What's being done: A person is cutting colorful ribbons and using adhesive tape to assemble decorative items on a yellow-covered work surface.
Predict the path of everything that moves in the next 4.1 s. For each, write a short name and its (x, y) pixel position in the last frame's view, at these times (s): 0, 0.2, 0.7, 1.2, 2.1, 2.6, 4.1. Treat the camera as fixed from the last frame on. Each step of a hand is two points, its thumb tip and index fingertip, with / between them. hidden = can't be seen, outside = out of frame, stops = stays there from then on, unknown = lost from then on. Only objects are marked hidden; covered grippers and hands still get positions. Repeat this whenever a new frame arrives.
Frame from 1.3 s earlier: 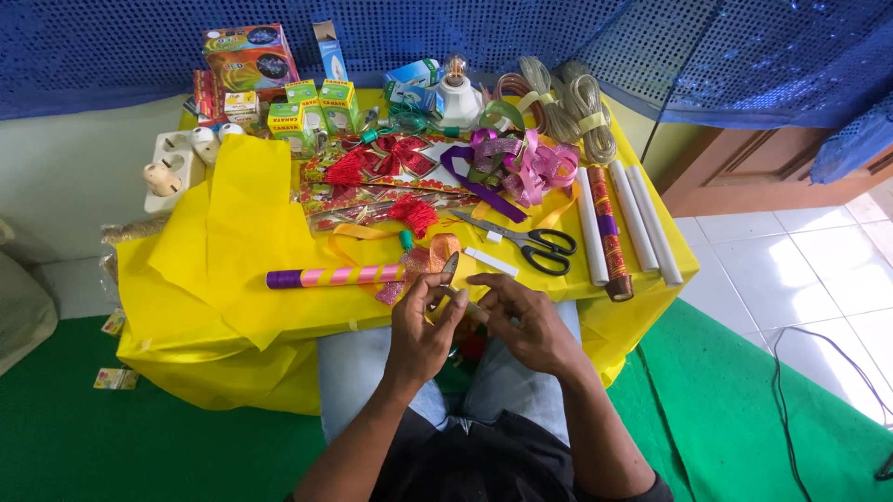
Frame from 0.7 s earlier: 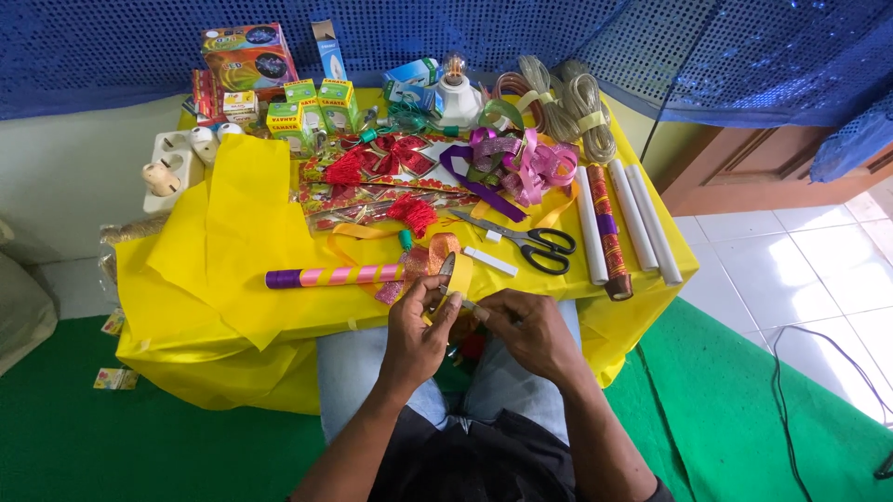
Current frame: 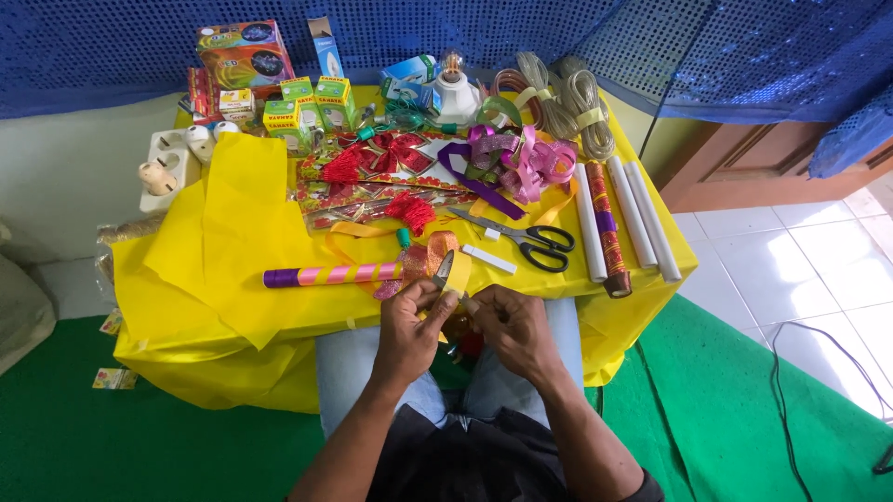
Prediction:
thin metal cutter blade: (467, 301) (467, 302) (468, 296) (472, 281) (504, 242) (484, 243) (487, 247)
left hand: (461, 294)/(460, 293) (454, 289)/(452, 287) (452, 288)/(451, 280) (448, 286)/(451, 273) (449, 291)/(450, 273) (448, 290)/(448, 270) (389, 277)/(390, 269)
right hand: (470, 304)/(466, 313) (474, 306)/(472, 318) (478, 302)/(475, 310) (486, 296)/(482, 303) (513, 256)/(516, 251) (486, 252)/(484, 253) (463, 295)/(464, 296)

